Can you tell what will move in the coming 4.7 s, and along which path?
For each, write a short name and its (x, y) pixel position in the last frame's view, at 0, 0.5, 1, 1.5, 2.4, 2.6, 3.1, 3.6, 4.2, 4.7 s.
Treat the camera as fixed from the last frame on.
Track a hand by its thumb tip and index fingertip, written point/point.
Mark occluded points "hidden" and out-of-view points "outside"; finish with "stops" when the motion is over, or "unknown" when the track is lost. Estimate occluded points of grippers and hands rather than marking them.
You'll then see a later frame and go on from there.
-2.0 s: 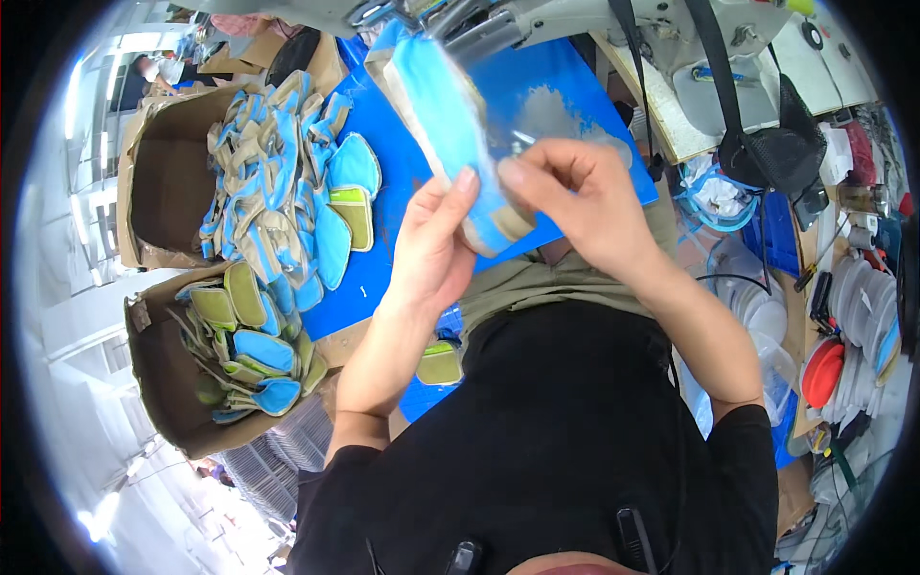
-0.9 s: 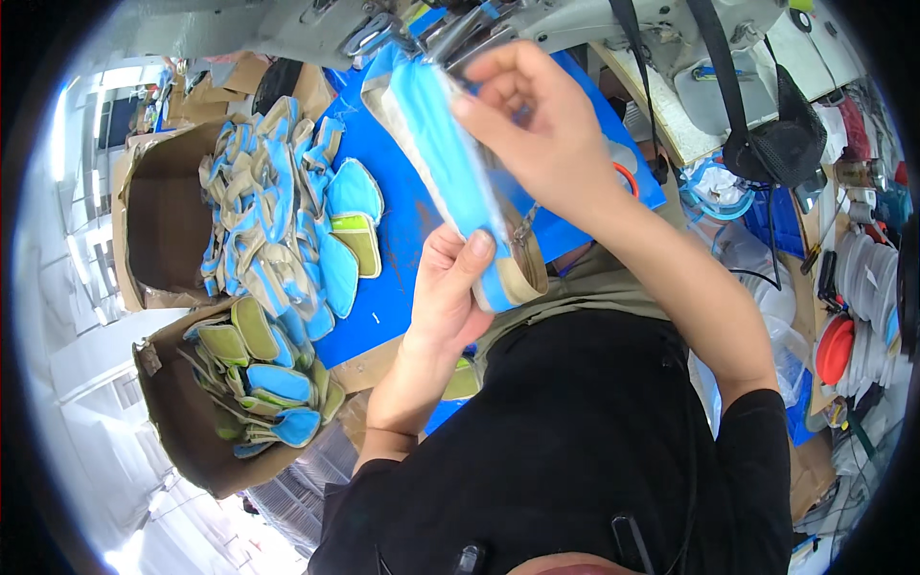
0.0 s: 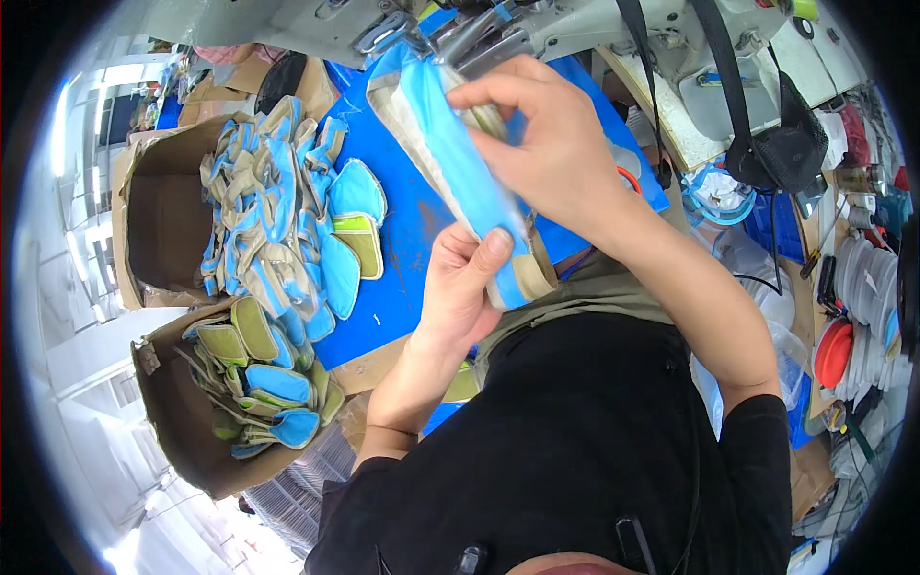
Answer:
blue and beige fabric pouch with green mesh panel: (457, 175) (462, 173) (474, 182) (478, 186) (476, 184) (454, 178) (451, 132) (454, 124) (449, 153) (427, 125)
left hand: (494, 234)/(516, 223) (505, 234)/(528, 218) (518, 263)/(534, 250) (516, 254)/(536, 237) (428, 135)/(411, 101) (434, 120)/(439, 95) (454, 131)/(442, 103) (469, 128)/(468, 102) (440, 105)/(441, 83) (443, 112)/(422, 88)
right hand: (476, 135)/(458, 95) (489, 181)/(479, 147) (550, 265)/(534, 213) (533, 217)/(527, 203) (507, 230)/(540, 263) (478, 250)/(514, 262) (469, 132)/(467, 114) (489, 141)/(481, 124) (461, 166)/(465, 185) (447, 125)/(465, 101)

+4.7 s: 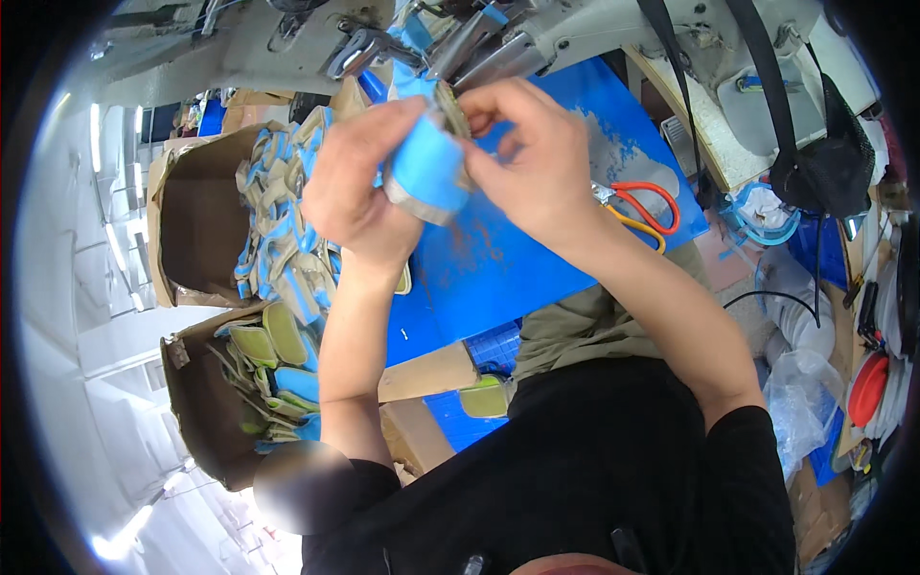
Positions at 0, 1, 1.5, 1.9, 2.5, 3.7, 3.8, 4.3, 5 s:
blue and beige fabric pouch with green mesh panel: (428, 147) (419, 144) (449, 141) (459, 138) (464, 160) (462, 144) (456, 145) (425, 165) (449, 144)
left hand: (443, 132)/(415, 108) (428, 114)/(399, 97) (456, 144)/(459, 121) (457, 152)/(461, 116) (461, 155)/(462, 127) (465, 143)/(458, 113) (459, 143)/(450, 116) (417, 129)/(413, 115) (456, 142)/(448, 115)
right hand: (453, 145)/(472, 117) (451, 134)/(467, 108) (467, 136)/(475, 111) (483, 137)/(480, 113) (486, 169)/(477, 140) (492, 131)/(475, 109) (481, 139)/(470, 111) (463, 163)/(464, 124) (486, 148)/(473, 126)

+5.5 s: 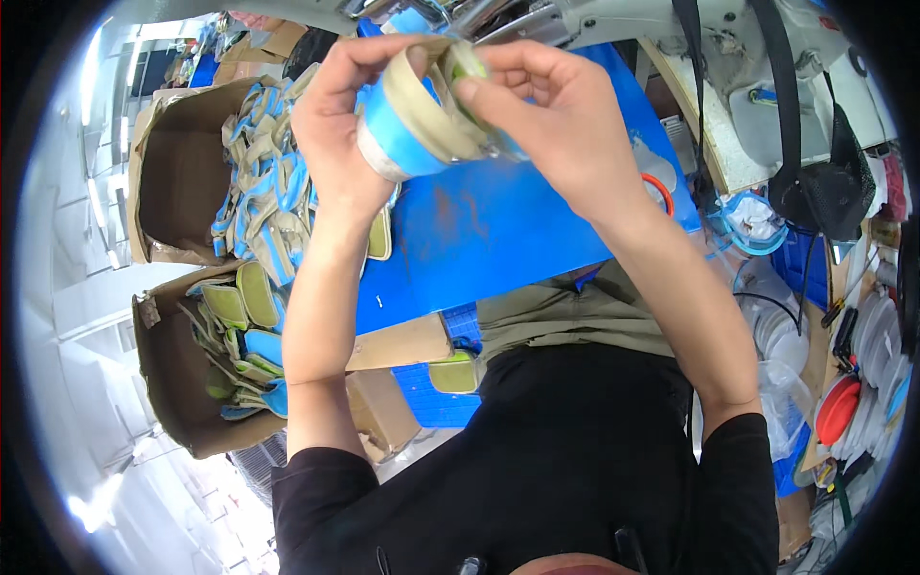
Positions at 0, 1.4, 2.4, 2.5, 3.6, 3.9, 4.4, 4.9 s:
blue and beige fabric pouch with green mesh panel: (424, 103) (448, 95) (452, 103) (451, 102) (471, 121) (469, 105) (501, 102) (491, 101)
left hand: (432, 64)/(418, 45) (402, 94)/(392, 65) (458, 75)/(448, 55) (463, 77)/(451, 57) (473, 43)/(442, 18) (398, 68)/(382, 49) (438, 46)/(458, 48) (416, 49)/(422, 47)
right hand: (464, 94)/(461, 76) (469, 69)/(472, 49) (476, 105)/(479, 71) (480, 108)/(483, 73) (499, 89)/(483, 67) (525, 93)/(509, 77) (576, 63)/(586, 65) (565, 68)/(574, 62)

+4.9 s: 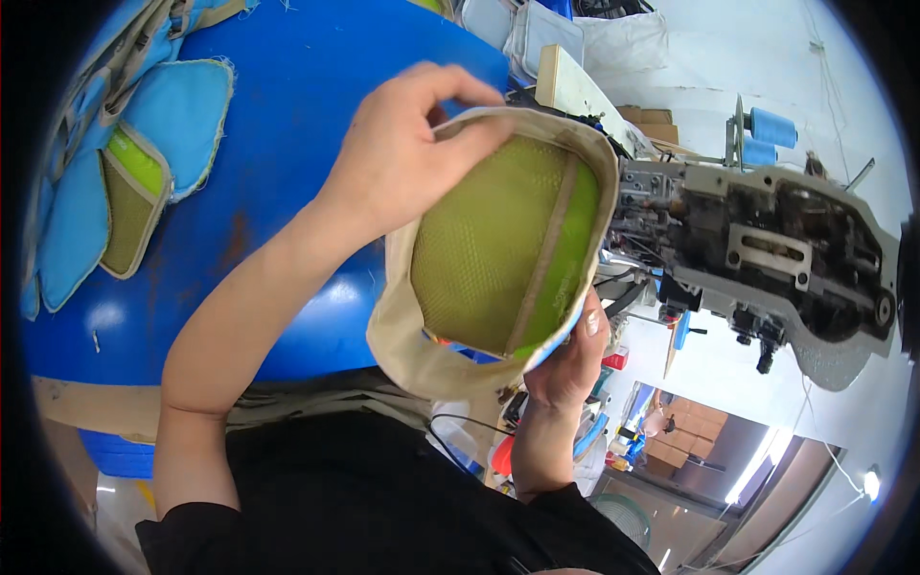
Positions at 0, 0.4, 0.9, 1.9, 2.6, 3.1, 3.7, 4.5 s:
blue and beige fabric pouch with green mesh panel: (497, 250) (530, 268) (554, 357) (517, 301) (546, 334) (530, 321) (527, 309) (537, 279)
left hand: (495, 118)/(485, 108) (515, 348)/(506, 336) (518, 383)/(527, 305) (504, 187)/(501, 174) (576, 310)/(559, 280) (564, 302)/(539, 281) (564, 285)/(547, 265) (581, 251)/(559, 225)
right hand: (596, 314)/(560, 269) (534, 349)/(542, 305) (560, 392)/(555, 374) (546, 395)/(533, 395) (557, 354)/(561, 319) (521, 363)/(516, 336) (510, 364)/(517, 347) (529, 321)/(532, 300)

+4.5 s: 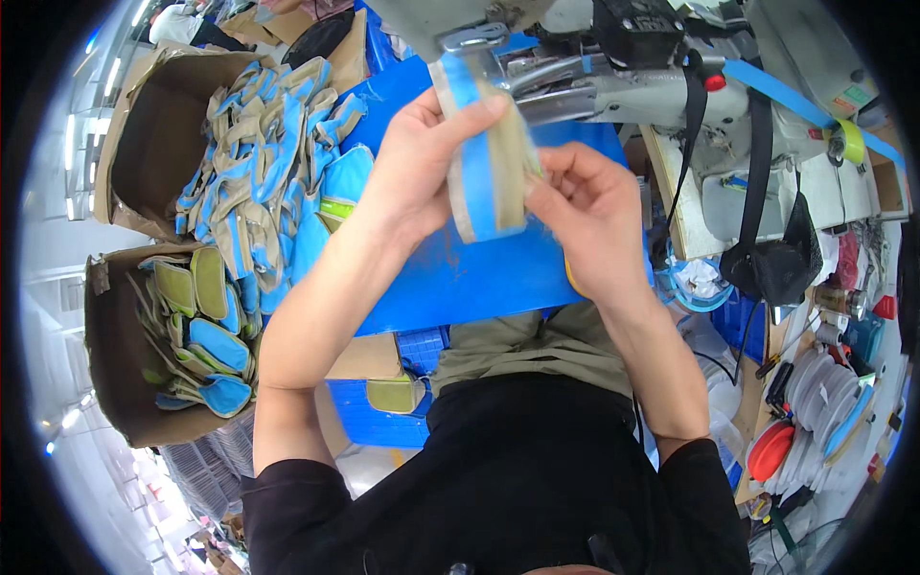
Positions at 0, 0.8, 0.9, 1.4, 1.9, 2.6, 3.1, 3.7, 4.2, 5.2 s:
blue and beige fabric pouch with green mesh panel: (486, 147) (482, 136) (480, 134) (478, 118) (476, 132) (464, 127) (467, 126) (475, 128) (467, 123) (483, 139)
left hand: (494, 103)/(496, 99) (498, 122)/(498, 110) (495, 116)/(498, 106) (497, 100)/(493, 86) (469, 114)/(470, 86) (470, 109)/(479, 91) (473, 111)/(484, 98) (478, 93)/(482, 82) (460, 96)/(469, 87) (483, 95)/(483, 81)
right hand: (520, 185)/(517, 167) (518, 169)/(514, 144) (517, 161)/(510, 136) (514, 143)/(515, 128) (523, 165)/(520, 147) (500, 149)/(509, 118) (498, 157)/(506, 120) (501, 151)/(508, 116) (497, 146)/(508, 114) (512, 157)/(509, 116)

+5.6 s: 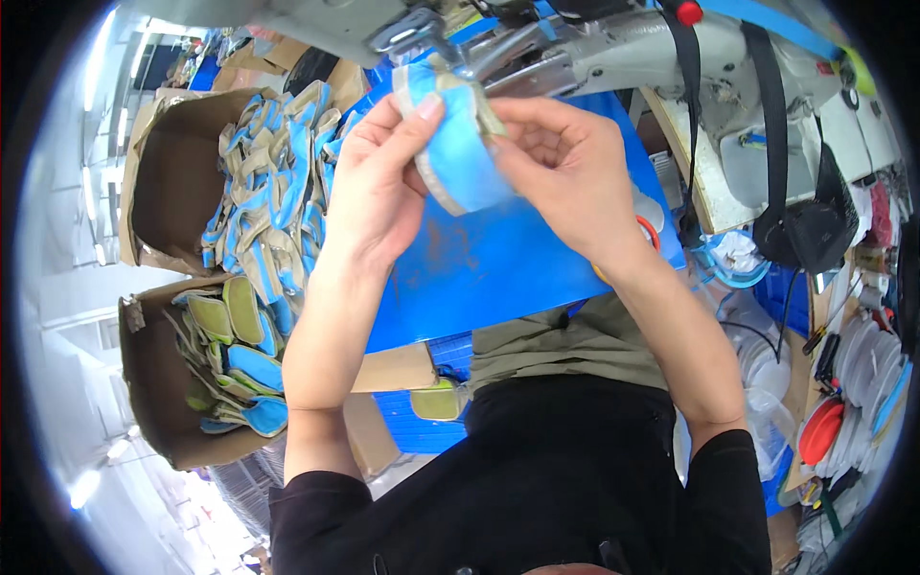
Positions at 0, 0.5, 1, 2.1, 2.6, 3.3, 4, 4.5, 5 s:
left hand: (430, 106)/(447, 93) (452, 106)/(457, 93) (466, 92)/(458, 78) (462, 117)/(467, 108) (473, 97)/(473, 97) (470, 125)/(472, 112) (469, 105)/(471, 96) (450, 119)/(455, 102) (460, 127)/(458, 107)
right hand: (490, 145)/(485, 116) (502, 172)/(493, 143) (504, 174)/(494, 144) (505, 171)/(499, 143) (505, 160)/(499, 139) (504, 146)/(497, 117) (506, 136)/(503, 110) (491, 135)/(493, 102) (504, 133)/(494, 112)

